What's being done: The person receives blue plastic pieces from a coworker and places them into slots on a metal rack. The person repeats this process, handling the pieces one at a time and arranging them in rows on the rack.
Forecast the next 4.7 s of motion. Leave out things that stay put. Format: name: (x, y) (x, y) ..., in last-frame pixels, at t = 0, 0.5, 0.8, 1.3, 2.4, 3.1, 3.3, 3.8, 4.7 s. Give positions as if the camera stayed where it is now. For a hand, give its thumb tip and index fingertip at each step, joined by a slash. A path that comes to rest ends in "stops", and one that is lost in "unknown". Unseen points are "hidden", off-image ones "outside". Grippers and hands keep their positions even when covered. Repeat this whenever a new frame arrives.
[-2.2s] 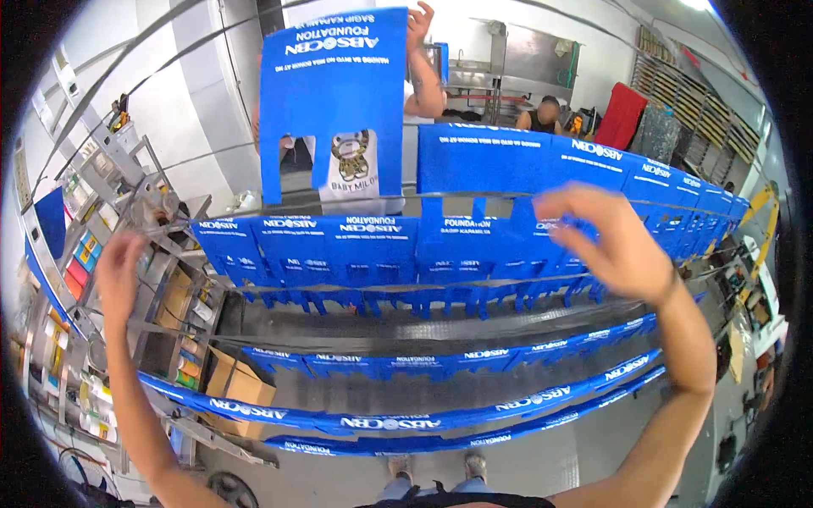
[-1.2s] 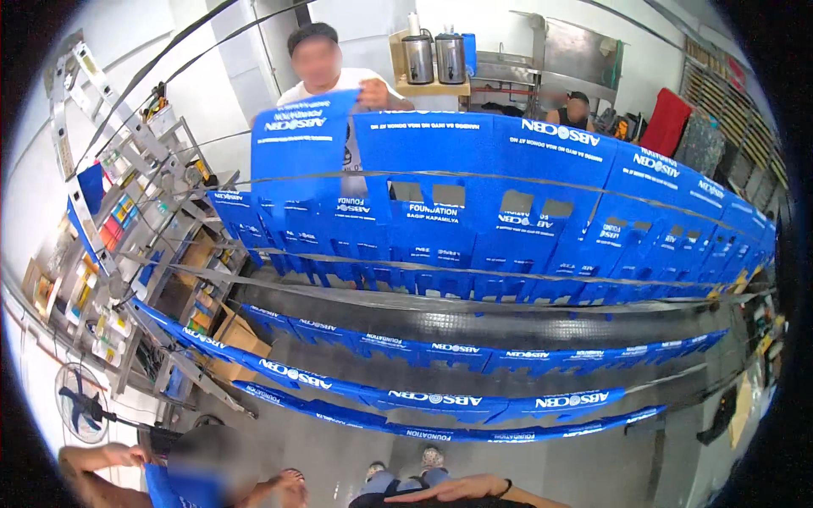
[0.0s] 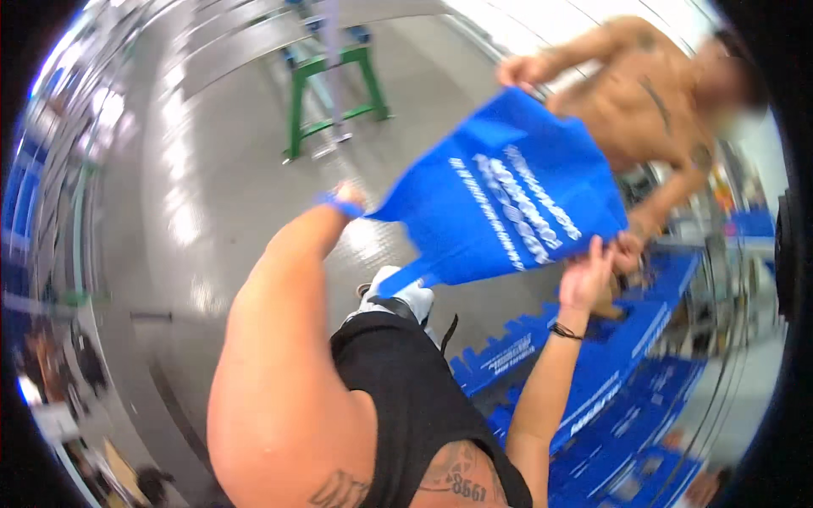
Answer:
blue printed bag: (508, 197) (526, 189) (546, 251) (656, 380) (710, 427) hidden hidden hidden hidden
left hand: (355, 209)/(354, 212) (463, 105)/(479, 114) (504, 121)/(501, 128) (689, 256)/(676, 268) unknown
right hand: (593, 238)/(602, 223) (578, 261)/(578, 247) (596, 309)/(595, 298) (631, 450)/(645, 441) unknown

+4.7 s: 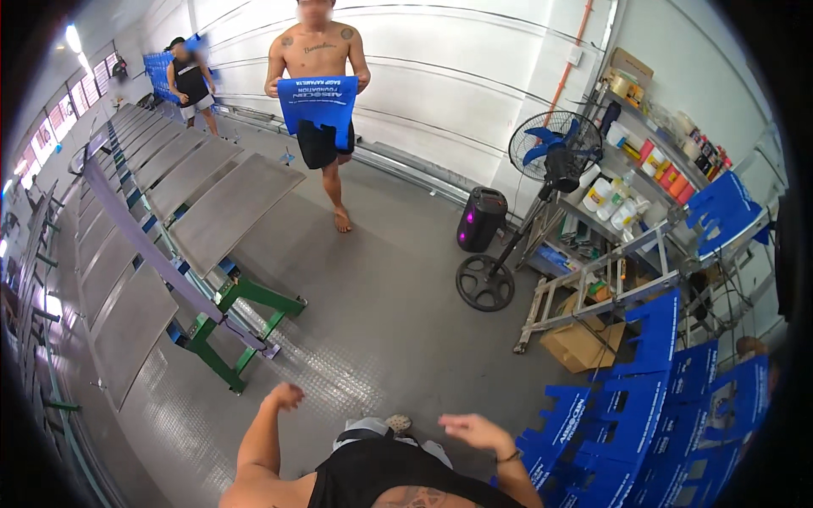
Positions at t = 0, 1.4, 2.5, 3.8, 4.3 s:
blue printed bag: (318, 102) (304, 416) (504, 481) (752, 389) (683, 506)
left hand: (304, 393)/(303, 396) (186, 415)/(206, 415) (513, 176)/(546, 204) (772, 301)/(765, 316) (539, 258)/(539, 264)
right hand: (448, 431)/(442, 422) (420, 380)/(405, 362) outside unknown

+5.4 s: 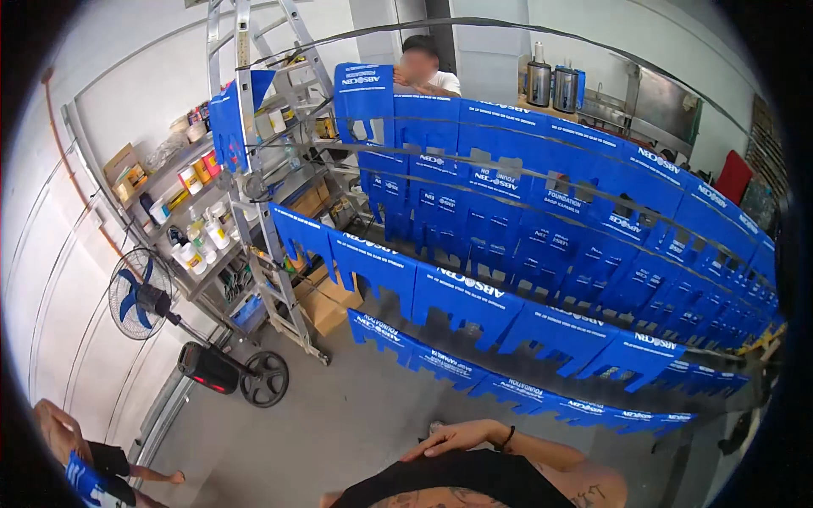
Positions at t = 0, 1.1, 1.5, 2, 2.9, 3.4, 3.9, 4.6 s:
blue printed bag: hidden hidden hidden outside hidden hidden outside (141, 385)
left hand: (341, 484)/(343, 486) outside outside outside outside outside outside (105, 335)/(116, 322)
right hand: (429, 456)/(408, 460) outside (367, 492)/(348, 475) outside outside outside outside (215, 370)/(209, 299)

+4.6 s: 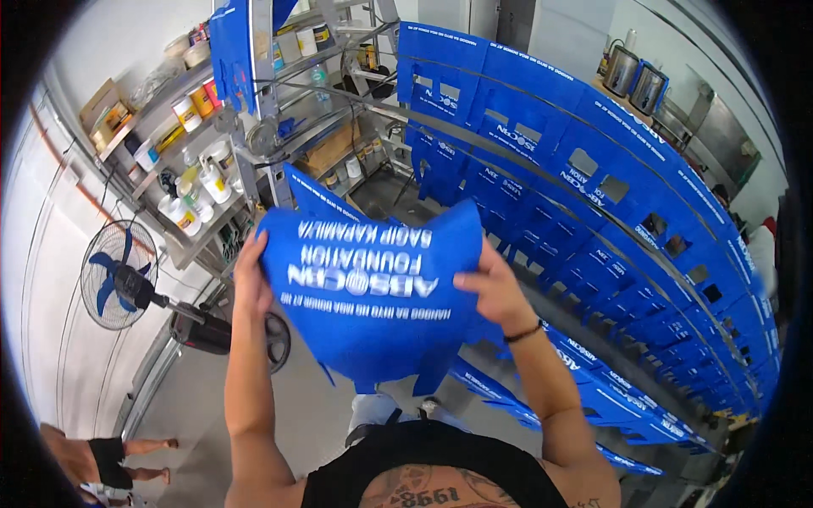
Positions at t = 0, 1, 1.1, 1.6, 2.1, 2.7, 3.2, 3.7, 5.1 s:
blue printed bag: (371, 290) (396, 155) (400, 154) stops
blue printed bag: hidden hidden hidden hidden (85, 417) (85, 417) (120, 446) (158, 455) (497, 200)
left hand: (264, 233)/(277, 221) (374, 108)/(371, 103) (373, 112)/(372, 105) (326, 144)/(327, 139) outside (152, 498)/(157, 497) (127, 481)/(127, 475) outside/(154, 505) (473, 150)/(463, 155)
right hand: (455, 283)/(453, 228) (456, 151)/(469, 135) (454, 153)/(466, 140) (472, 193)/(475, 177) (370, 407)/(356, 391) (229, 430)/(223, 419) (127, 389)/(131, 378) (203, 426)/(198, 421) (561, 204)/(572, 204)

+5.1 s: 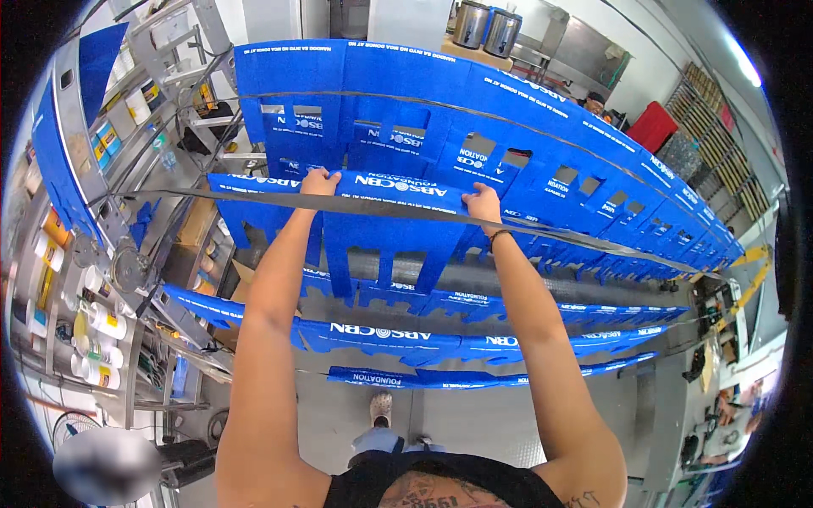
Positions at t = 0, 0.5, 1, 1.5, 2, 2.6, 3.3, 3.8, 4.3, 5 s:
blue printed bag: (391, 222) (375, 201) stops
left hand: (340, 172)/(329, 181) (274, 382)/(271, 374) outside outside outside unknown
right hand: (465, 195)/(476, 187) (503, 440)/(475, 425) outside outside outside outside unknown

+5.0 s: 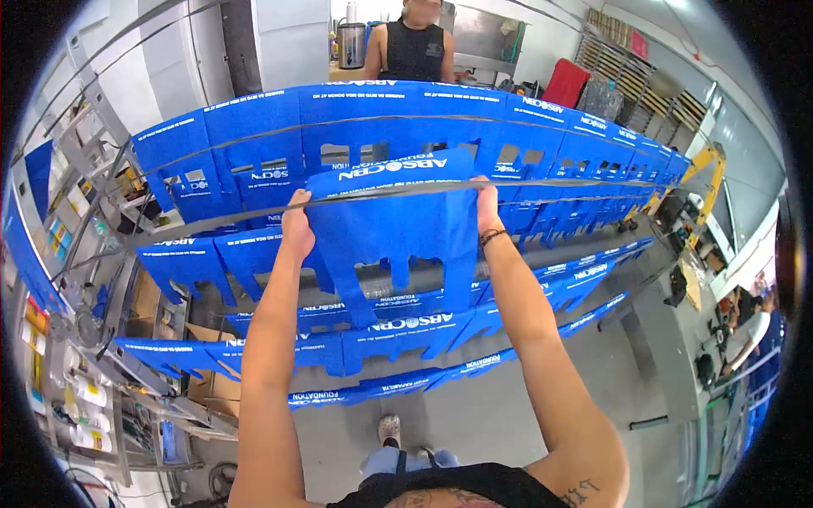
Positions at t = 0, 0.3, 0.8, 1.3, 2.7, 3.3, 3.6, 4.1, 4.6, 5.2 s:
blue printed bag: (394, 218) (376, 242) (374, 250) (386, 237) (401, 245) stops
left hand: (309, 195)/(313, 194) (323, 225)/(320, 232) (306, 236)/(304, 234) (328, 246)/(324, 251) (324, 241)/(313, 233) (375, 495)/(374, 496) outside outside unknown
right hand: (475, 183)/(468, 181) (437, 219)/(435, 221) (442, 225)/(445, 215) (430, 228)/(432, 229) (453, 231)/(451, 230) (459, 470)/(440, 475) outside outside unknown

